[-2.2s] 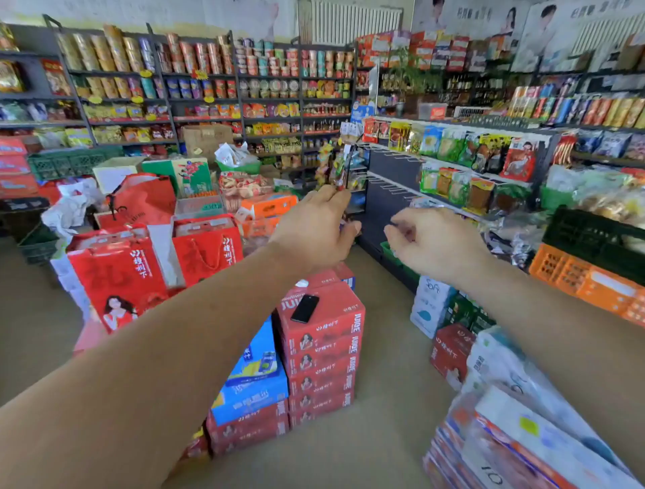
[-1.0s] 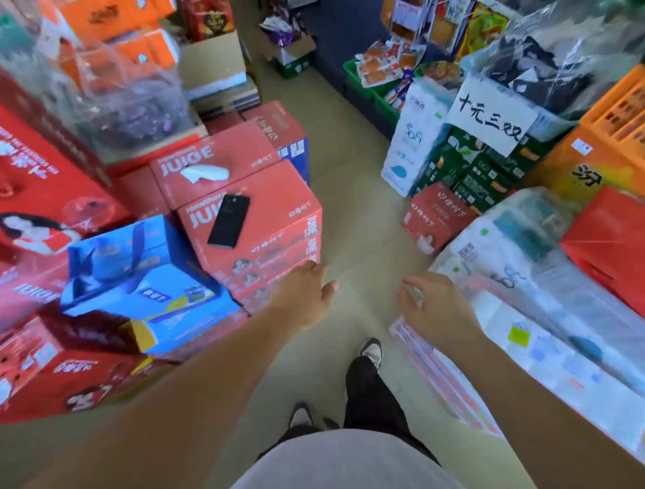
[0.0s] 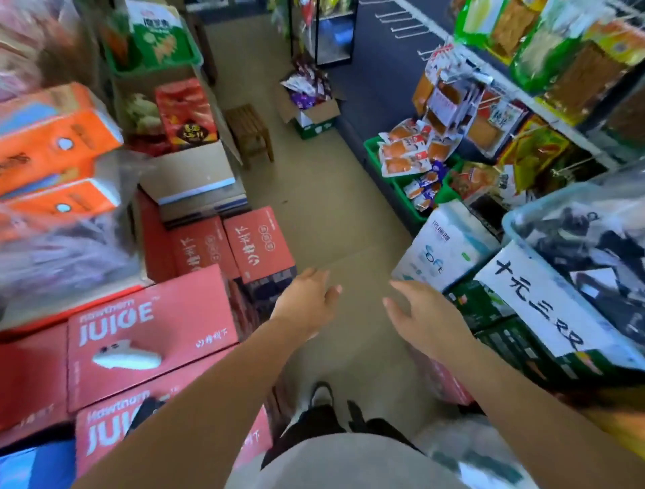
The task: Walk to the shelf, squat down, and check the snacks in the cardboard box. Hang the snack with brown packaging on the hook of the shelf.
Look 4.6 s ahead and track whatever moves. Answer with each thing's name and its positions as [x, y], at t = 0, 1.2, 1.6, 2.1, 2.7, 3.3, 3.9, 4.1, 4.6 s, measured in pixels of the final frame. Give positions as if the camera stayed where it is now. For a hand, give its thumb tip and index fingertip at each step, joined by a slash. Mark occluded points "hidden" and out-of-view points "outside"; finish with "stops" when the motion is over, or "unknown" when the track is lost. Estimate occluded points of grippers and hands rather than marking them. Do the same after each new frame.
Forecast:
left hand: [334, 288]/[323, 284] [297, 66]/[288, 69] [292, 33]/[282, 35] outside/[255, 4] outside outside [306, 42]/[309, 44] [305, 49]/[308, 50] [298, 50]/[298, 51]
right hand: [385, 299]/[390, 281] [334, 65]/[335, 67] [325, 28]/[328, 32] outside/[305, 0] outside outside [313, 45]/[313, 45] [311, 56]/[311, 56] [300, 55]/[306, 56]

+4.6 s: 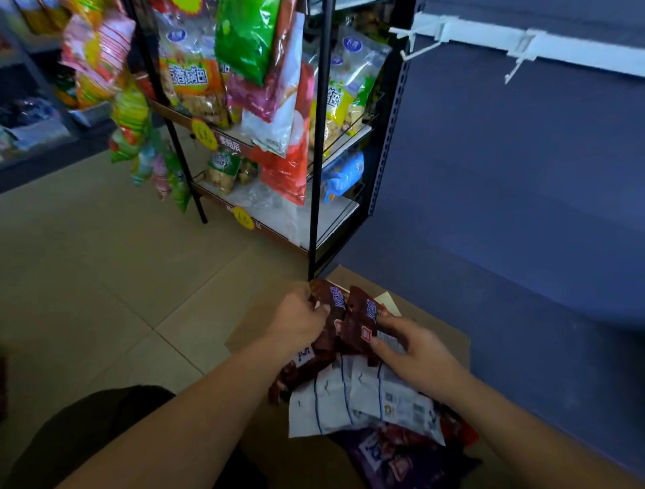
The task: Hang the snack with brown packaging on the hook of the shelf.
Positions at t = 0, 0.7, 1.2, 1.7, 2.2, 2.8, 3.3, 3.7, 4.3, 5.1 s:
brown snack packet: [363, 325] hidden hidden hidden hidden hidden hidden hidden hidden [451, 296]
brown snack packet: [348, 328] [401, 328] [412, 316] [431, 345] [430, 337] [397, 337] [398, 335] [421, 345] [438, 332] [456, 330]
brown snack packet: [307, 353] [312, 345] [316, 340] [316, 340] [320, 339] [325, 339] [327, 359] [379, 339] [397, 327] [412, 335]
left hand: [331, 306]/[325, 302] [386, 299]/[384, 311] [431, 336]/[458, 322] [447, 307]/[439, 282] [416, 288]/[410, 287] [341, 341]/[333, 319] [364, 336]/[363, 332] [411, 304]/[418, 301] [419, 290]/[400, 268] [414, 289]/[410, 285]
right hand: [370, 340]/[374, 318] [423, 329]/[434, 343] [433, 317]/[428, 319] [458, 316]/[459, 313] [458, 297]/[460, 294] [423, 314]/[417, 297] [428, 306]/[422, 292] [428, 310]/[419, 299] [437, 299]/[431, 287] [450, 298]/[455, 285]

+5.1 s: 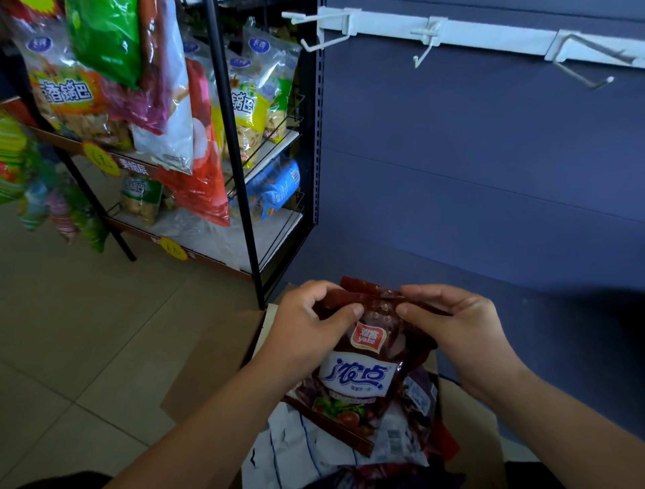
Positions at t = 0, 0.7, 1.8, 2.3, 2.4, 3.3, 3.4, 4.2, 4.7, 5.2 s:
brown snack packet: [398, 308] [433, 288] outside outside outside outside outside hidden hidden hidden
brown snack packet: [411, 345] hidden hidden hidden hidden outside outside outside outside outside
brown snack packet: [358, 371] [386, 326] outside outside outside outside outside outside outside outside
left hand: [359, 306]/[354, 302] [386, 282]/[393, 278] outside outside outside outside outside outside outside outside
right hand: [399, 308]/[401, 292] [441, 289]/[447, 287] outside outside outside outside outside outside outside outside

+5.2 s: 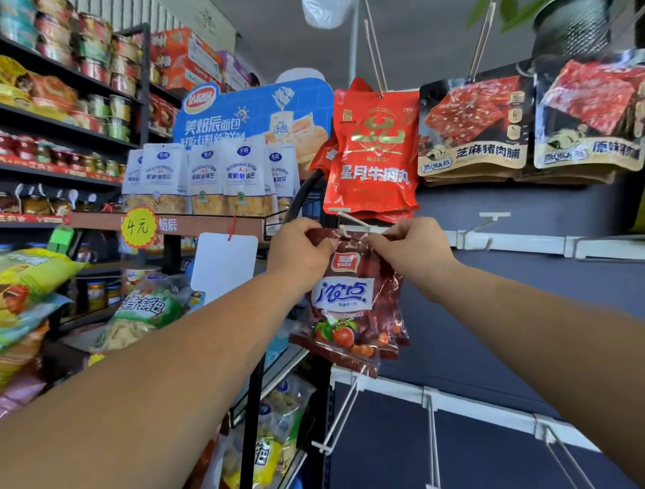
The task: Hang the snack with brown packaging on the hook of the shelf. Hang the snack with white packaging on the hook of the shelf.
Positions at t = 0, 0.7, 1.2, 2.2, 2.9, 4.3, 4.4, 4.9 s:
brown snack packet: [343, 297] [358, 284] [350, 291] [350, 291] [350, 291] [350, 291] [350, 291] hidden
brown snack packet: hidden hidden hidden outside outside outside outside [355, 343]
White Rabbit candy packet: hidden hidden hidden hidden hidden outside outside [300, 450]
left hand: [337, 241]/[328, 232] [315, 348]/[304, 320] outside outside outside outside outside [307, 323]/[303, 317]
right hand: [370, 239]/[384, 249] [326, 321]/[332, 301] outside outside outside outside outside [361, 258]/[364, 257]

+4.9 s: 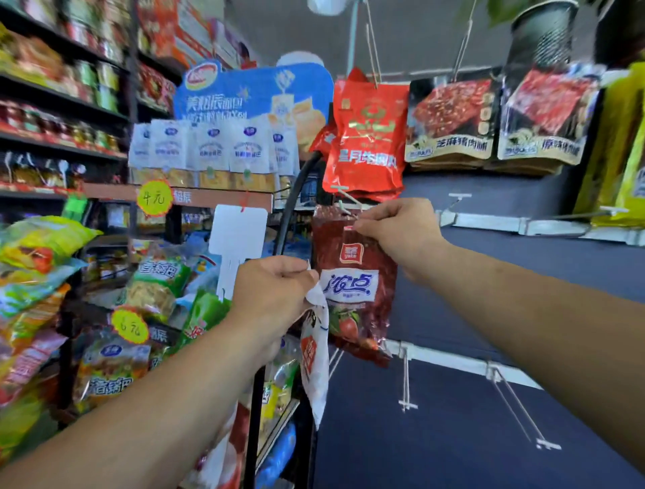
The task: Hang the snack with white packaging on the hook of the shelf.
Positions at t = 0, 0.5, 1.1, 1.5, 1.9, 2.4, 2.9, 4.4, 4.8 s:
brown snack packet: [351, 286] [338, 258] [344, 248] stops
White Rabbit candy packet: [314, 348] [319, 315] [410, 322] [484, 280] [458, 267] [459, 266] [472, 265] stops
left hand: [314, 272]/[310, 269] [314, 265]/[314, 250] [403, 249]/[399, 239] [440, 231]/[430, 229] [417, 226]/[422, 228] [420, 264]/[409, 251] [422, 335]/[407, 311] outside outside
right hand: [356, 225]/[359, 224] [349, 204]/[346, 208] [400, 266]/[398, 254] [485, 210]/[489, 220] [461, 211]/[462, 217] [462, 264]/[464, 252] [442, 307]/[434, 294] outside outside

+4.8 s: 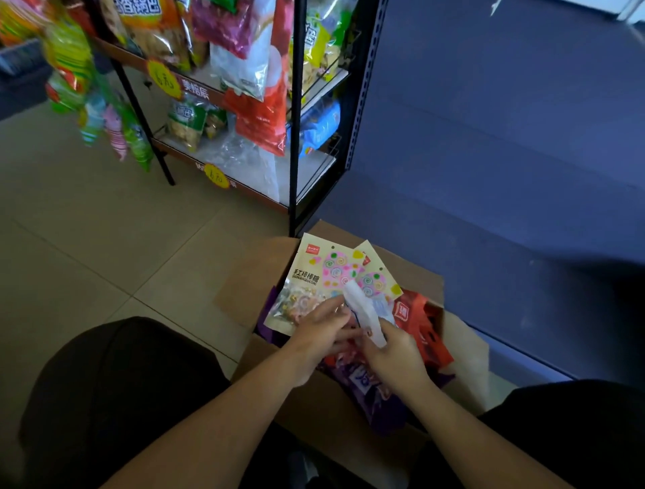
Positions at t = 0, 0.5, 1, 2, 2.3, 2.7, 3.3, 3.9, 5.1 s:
White Rabbit candy packet: [371, 313] [392, 314] [414, 315] outside outside outside outside outside hidden
White Rabbit candy packet: [360, 313] [386, 326] [366, 307] outside outside outside outside outside outside
left hand: [350, 309]/[357, 298] [394, 295]/[389, 281] [369, 281]/[373, 278] outside outside outside unknown
right hand: [365, 338]/[361, 337] [410, 324]/[404, 300] [418, 304]/[423, 307] outside outside unknown

